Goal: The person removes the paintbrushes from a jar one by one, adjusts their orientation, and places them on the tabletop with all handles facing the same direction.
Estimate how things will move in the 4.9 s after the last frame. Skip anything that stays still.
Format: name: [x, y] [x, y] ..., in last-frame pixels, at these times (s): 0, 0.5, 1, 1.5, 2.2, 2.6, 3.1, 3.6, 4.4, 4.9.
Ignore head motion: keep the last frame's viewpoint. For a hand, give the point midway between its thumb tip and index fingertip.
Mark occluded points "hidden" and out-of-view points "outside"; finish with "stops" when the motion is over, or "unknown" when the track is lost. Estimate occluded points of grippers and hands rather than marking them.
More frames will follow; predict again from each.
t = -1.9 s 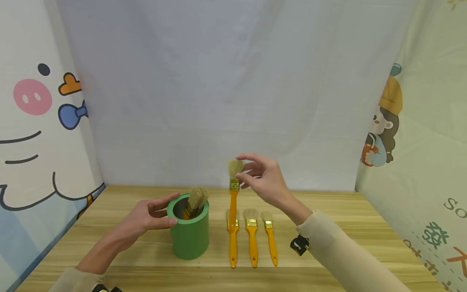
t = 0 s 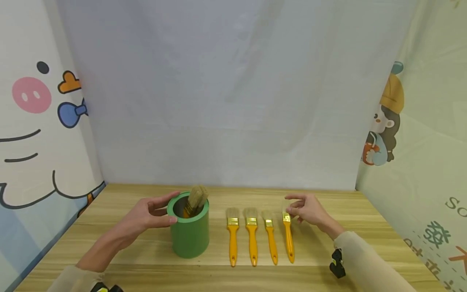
right hand: [280, 200] [278, 207] [276, 209] [277, 210] [277, 207] [269, 199] [238, 202] [206, 204] [193, 194] [186, 193]

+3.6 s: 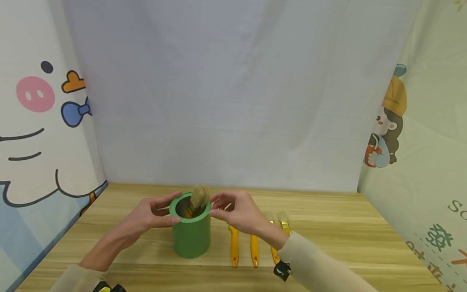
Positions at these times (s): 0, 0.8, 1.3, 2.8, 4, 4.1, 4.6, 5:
wide yellow-handled paintbrush: [193, 208] [186, 211] [184, 211] [189, 212] [201, 186] [203, 179] [218, 178] [229, 196]
right hand: [208, 204] [195, 194] [188, 193] [189, 194] [203, 161] [204, 155] [218, 151] [228, 169]

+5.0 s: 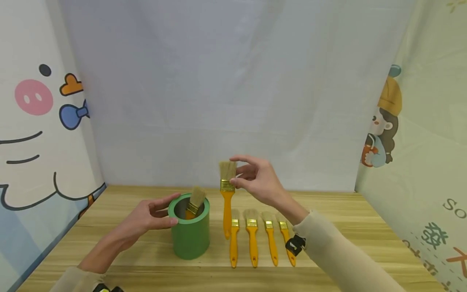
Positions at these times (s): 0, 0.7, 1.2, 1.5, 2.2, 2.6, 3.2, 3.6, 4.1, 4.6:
wide yellow-handled paintbrush: [228, 196] [247, 217] [270, 217] [285, 222] [304, 228] [304, 231] stops
right hand: [227, 169] [243, 190] [263, 194] [277, 196] [295, 203] [294, 209] [293, 211] stops

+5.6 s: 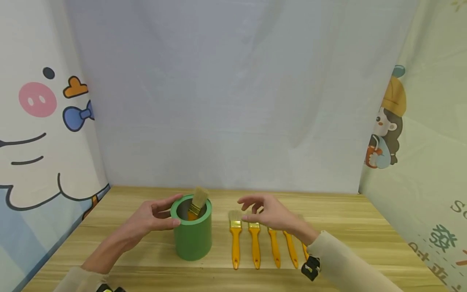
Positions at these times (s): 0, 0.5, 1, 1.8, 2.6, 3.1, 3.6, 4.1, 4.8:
wide yellow-handled paintbrush: [193, 213] [193, 213] [190, 213] [190, 216] [191, 215] [194, 205] [199, 182] [213, 173] [235, 199]
right hand: [237, 207] [207, 196] [195, 192] [188, 193] [188, 192] [192, 179] [199, 158] [213, 147] [233, 172]

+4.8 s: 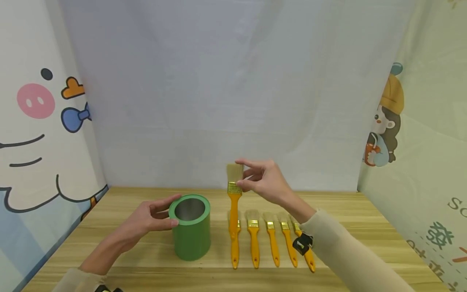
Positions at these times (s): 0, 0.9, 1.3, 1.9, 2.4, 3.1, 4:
wide yellow-handled paintbrush: [234, 198] [263, 218] [287, 221] [317, 228] [321, 236] stops
right hand: [232, 171] [261, 190] [282, 192] [307, 201] [310, 210] [308, 212] [308, 214]

